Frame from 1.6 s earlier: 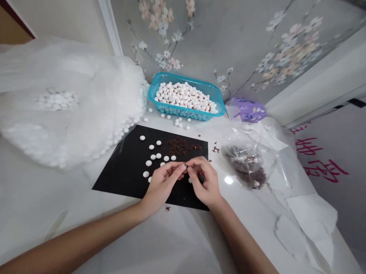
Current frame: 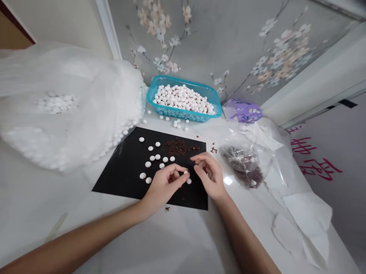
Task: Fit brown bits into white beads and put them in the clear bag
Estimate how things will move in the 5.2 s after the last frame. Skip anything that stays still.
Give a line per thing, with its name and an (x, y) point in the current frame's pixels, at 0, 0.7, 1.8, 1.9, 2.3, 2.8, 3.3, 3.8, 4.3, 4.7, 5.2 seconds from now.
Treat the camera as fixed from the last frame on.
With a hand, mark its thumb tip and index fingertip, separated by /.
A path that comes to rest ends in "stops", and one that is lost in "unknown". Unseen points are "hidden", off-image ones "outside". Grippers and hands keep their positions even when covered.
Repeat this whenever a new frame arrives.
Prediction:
white bead: (186, 173) hidden (193, 169) stops
left hand: (188, 174)/(188, 173) (155, 136)/(157, 133) (187, 168)/(187, 166) (188, 170)/(189, 168) (186, 166)/(189, 165) (187, 166)/(188, 167) (185, 164)/(187, 166) (184, 164)/(185, 166) (185, 167)/(187, 168) (187, 170)/(188, 171) (184, 177)/(186, 171)
right hand: (194, 165)/(190, 162) (185, 164)/(178, 157) (196, 159)/(203, 158) (197, 161)/(202, 158) (196, 167)/(194, 164) (193, 170)/(187, 170) (191, 169)/(194, 161) (189, 176)/(186, 166) (192, 175)/(186, 172) (204, 158)/(201, 152) (201, 157)/(197, 150)

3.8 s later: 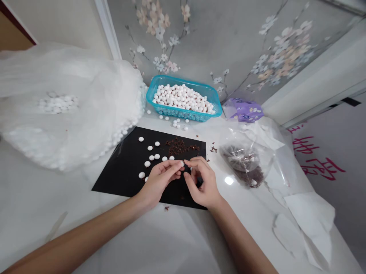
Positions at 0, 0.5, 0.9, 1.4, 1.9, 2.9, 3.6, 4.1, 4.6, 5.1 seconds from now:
white bead: (182, 163) (183, 166) (185, 170) (189, 171) stops
left hand: (183, 164)/(184, 166) (184, 166)/(186, 167) (186, 169)/(187, 170) (183, 177)/(185, 170) (178, 138)/(178, 137) (177, 125)/(180, 122) (184, 165)/(187, 166) (185, 166)/(188, 167) (185, 166)/(187, 169) (182, 164)/(184, 168)
right hand: (188, 175)/(185, 165) (191, 175)/(186, 171) (204, 157)/(200, 152) (200, 156)/(197, 149) (200, 155)/(195, 147) (203, 154)/(201, 155) (190, 162)/(188, 160) (193, 162)/(190, 163) (191, 165)/(188, 165) (186, 171)/(187, 164)

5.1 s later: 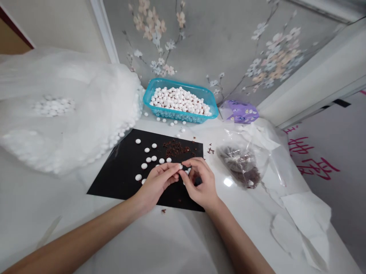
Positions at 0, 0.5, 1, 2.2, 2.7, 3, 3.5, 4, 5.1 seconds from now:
white bead: (180, 167) (180, 167) (180, 167) (169, 168) stops
white bead: hidden hidden hidden hidden (187, 177) (180, 171) (180, 172) (179, 171) (179, 178)
left hand: (179, 166)/(181, 170) (179, 166)/(180, 170) (179, 167)/(181, 171) (179, 134)/(179, 134) (190, 178)/(190, 172) (180, 170)/(183, 171) (180, 171)/(180, 175) (178, 171)/(179, 174) (180, 182)/(183, 179)
right hand: (183, 173)/(183, 166) (183, 172)/(182, 167) (182, 173)/(181, 168) (199, 159)/(196, 160) (201, 163)/(199, 162) (192, 172)/(188, 169) (187, 174)/(181, 170) (184, 179)/(183, 172) (201, 158)/(197, 153)

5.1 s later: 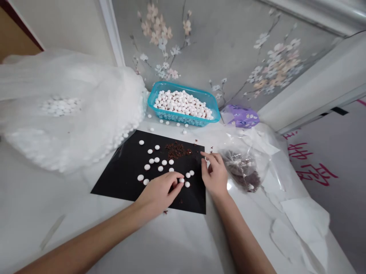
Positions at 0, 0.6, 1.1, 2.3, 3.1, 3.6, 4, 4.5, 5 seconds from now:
white bead: hidden hidden hidden (185, 164) (178, 175) stops
left hand: (183, 183)/(185, 181) (170, 153)/(170, 151) (149, 127)/(152, 123) (186, 165)/(187, 163) (179, 180)/(180, 174) (181, 180)/(179, 177) (180, 178)/(180, 176) stops
right hand: (204, 160)/(199, 155) (199, 160)/(198, 152) (194, 162)/(194, 151) (209, 156)/(206, 158) (191, 169)/(188, 164) (188, 173)/(191, 169) (186, 177)/(188, 175) (185, 180)/(187, 172) (184, 181)/(188, 178)

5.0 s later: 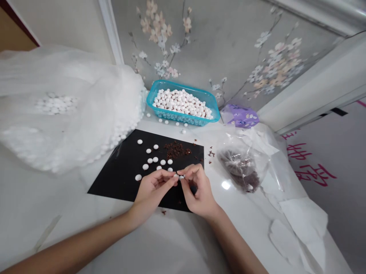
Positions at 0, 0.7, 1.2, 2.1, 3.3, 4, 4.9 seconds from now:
white bead: (176, 177) (176, 176) (175, 176) (175, 174) (177, 185) stops
white bead: hidden hidden hidden hidden hidden (176, 152) (184, 172)
left hand: (177, 178)/(177, 177) (177, 177)/(177, 178) (177, 177)/(177, 177) (176, 175)/(176, 176) (151, 117)/(150, 117) (179, 156)/(179, 152) (183, 170)/(185, 173)
right hand: (182, 181)/(187, 178) (179, 182)/(185, 180) (178, 181)/(187, 184) (180, 180)/(178, 174) (198, 162)/(197, 160) (198, 161)/(193, 158) (189, 168)/(186, 168)

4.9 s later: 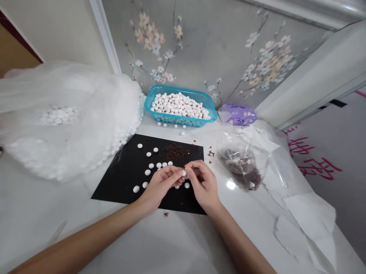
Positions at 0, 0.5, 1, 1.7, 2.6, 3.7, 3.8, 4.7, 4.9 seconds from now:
white bead: (184, 173) (183, 170) (182, 170) (182, 170) (182, 170) (179, 178) (179, 177) (192, 149) (180, 188)
left hand: (183, 171)/(185, 174) (181, 169)/(183, 171) (181, 170)/(183, 172) (181, 169)/(184, 171) (180, 169)/(182, 169) (183, 179)/(181, 182) (182, 179)/(182, 179) (192, 150)/(193, 148) (181, 192)/(182, 187)
right hand: (188, 169)/(186, 169) (185, 173)/(185, 168) (183, 174)/(182, 170) (184, 174)/(184, 166) (184, 174)/(184, 167) (170, 215)/(167, 223) (168, 216)/(166, 224) (206, 157)/(203, 158) (197, 168)/(195, 168)

